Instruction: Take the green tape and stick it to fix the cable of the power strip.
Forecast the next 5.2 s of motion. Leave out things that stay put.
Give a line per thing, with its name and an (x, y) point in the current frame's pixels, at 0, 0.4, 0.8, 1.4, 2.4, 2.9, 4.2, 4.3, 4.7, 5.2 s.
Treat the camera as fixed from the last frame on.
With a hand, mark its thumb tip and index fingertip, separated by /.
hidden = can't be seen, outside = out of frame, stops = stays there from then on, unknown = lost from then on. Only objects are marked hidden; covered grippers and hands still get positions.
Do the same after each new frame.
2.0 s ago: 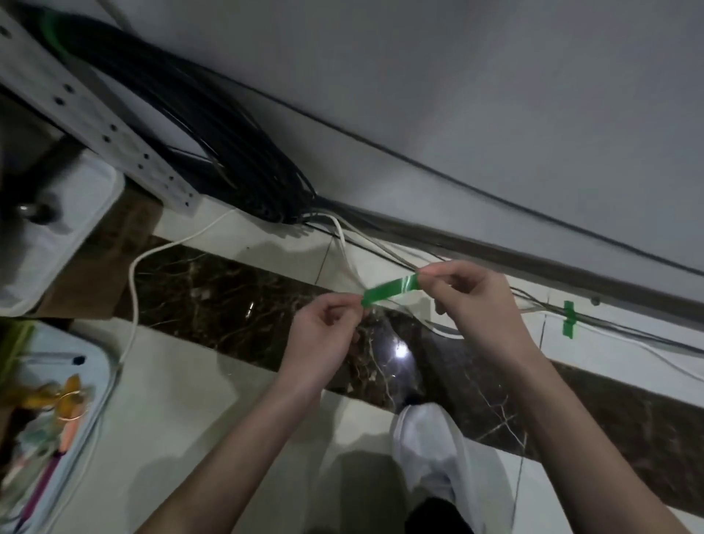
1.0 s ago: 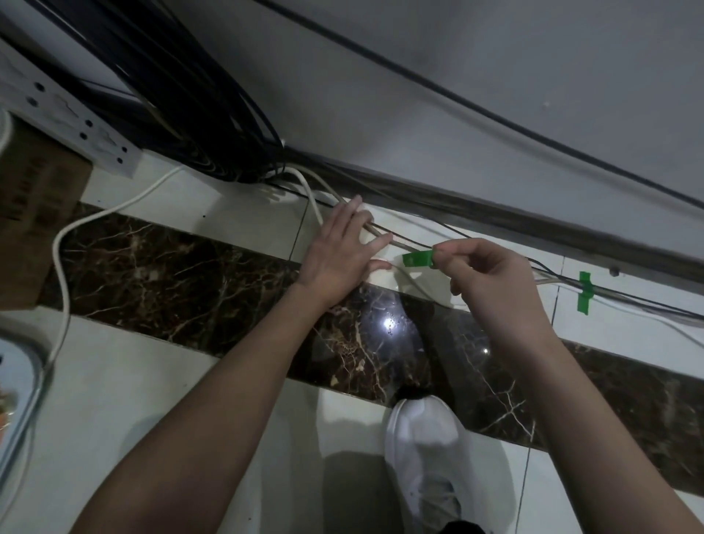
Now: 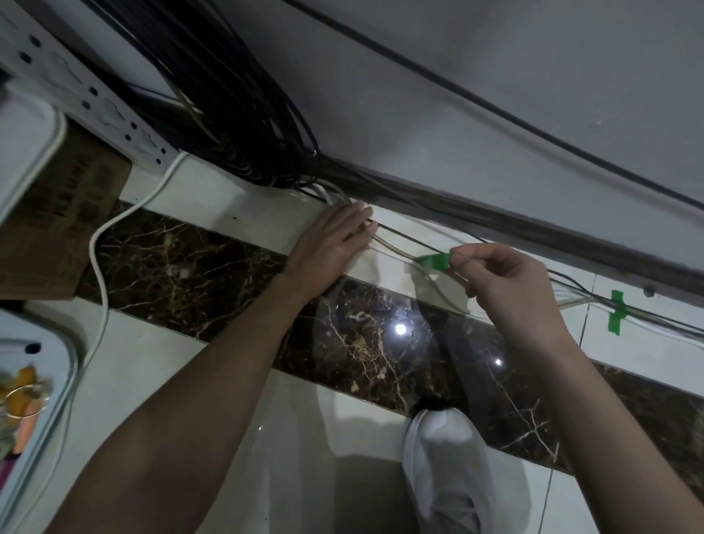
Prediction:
green tape strip: (435, 262) (421, 262) (411, 267) (403, 275) (412, 277) (407, 275) (413, 253) (415, 258) (383, 261) (364, 248)
bunch of white, beige and black cables: (399, 248) (396, 246) (399, 240) (399, 232) (394, 230) (393, 230) (393, 229) (393, 229) (378, 227) (360, 228)
left hand: (351, 240)/(366, 222) (361, 228)/(355, 210) (367, 222)/(351, 214) (352, 219)/(347, 211) (331, 226)/(343, 211) (335, 225)/(346, 211) (333, 224)/(344, 210) (334, 224)/(345, 210) (333, 225)/(344, 211) (330, 229)/(343, 216)
right hand: (458, 258)/(451, 256) (445, 260)/(437, 257) (424, 265)/(418, 262) (422, 275)/(420, 274) (444, 278)/(442, 272) (412, 279)/(419, 264) (421, 268)/(427, 253) (423, 269)/(427, 253) (398, 251)/(385, 252) (374, 229)/(365, 224)

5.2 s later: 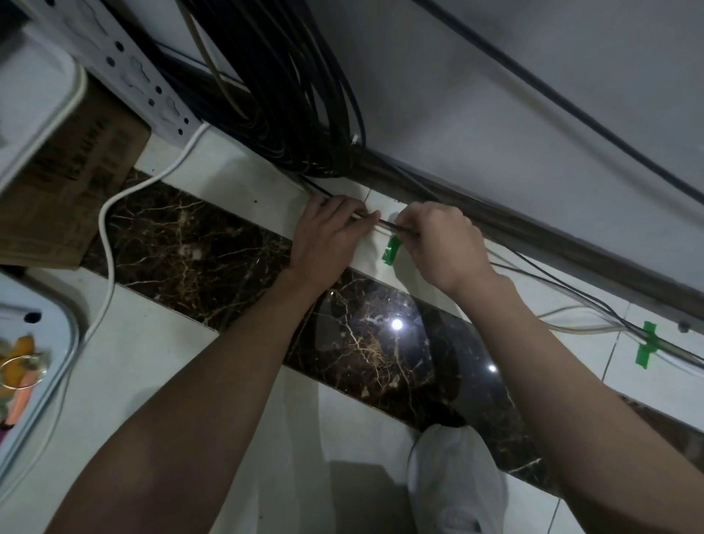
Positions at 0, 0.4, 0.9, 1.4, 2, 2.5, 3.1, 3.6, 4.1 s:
green tape strip: (392, 249) (392, 246) (393, 246) (391, 242) (390, 241) (391, 242) (390, 242) (395, 236) (396, 233)
right hand: (405, 230)/(395, 223) (407, 219)/(398, 218) (416, 235)/(405, 223) (417, 229)/(407, 215) (413, 222)/(404, 212) (411, 226)/(407, 216) (410, 227)/(415, 229) (399, 233)/(407, 232) (395, 238)/(404, 230)

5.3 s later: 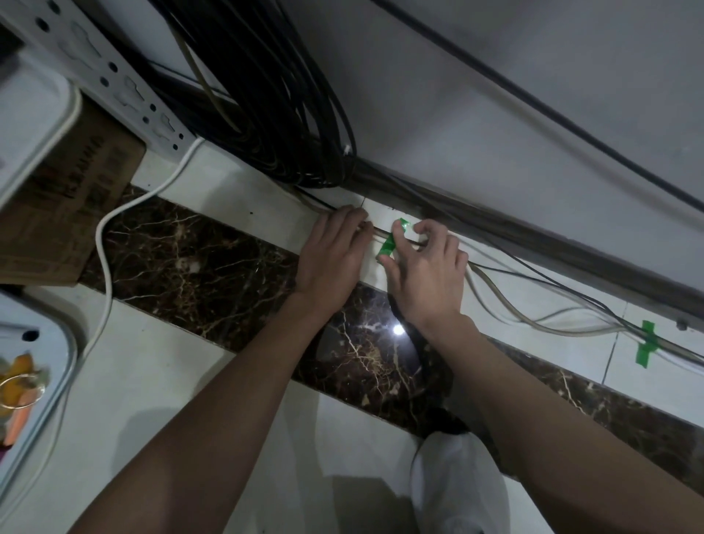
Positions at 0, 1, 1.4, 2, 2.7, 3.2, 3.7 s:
left hand: (356, 240)/(361, 226) (360, 262)/(369, 232) (359, 263)/(368, 233) (367, 263)/(374, 229) (371, 276)/(380, 247) (357, 265)/(370, 223) (363, 262)/(372, 220)
right hand: (386, 255)/(404, 227) (388, 242)/(404, 224) (386, 249)/(402, 224) (394, 256)/(410, 217) (401, 250)/(403, 230) (388, 252)/(400, 238) (384, 251)/(400, 231)

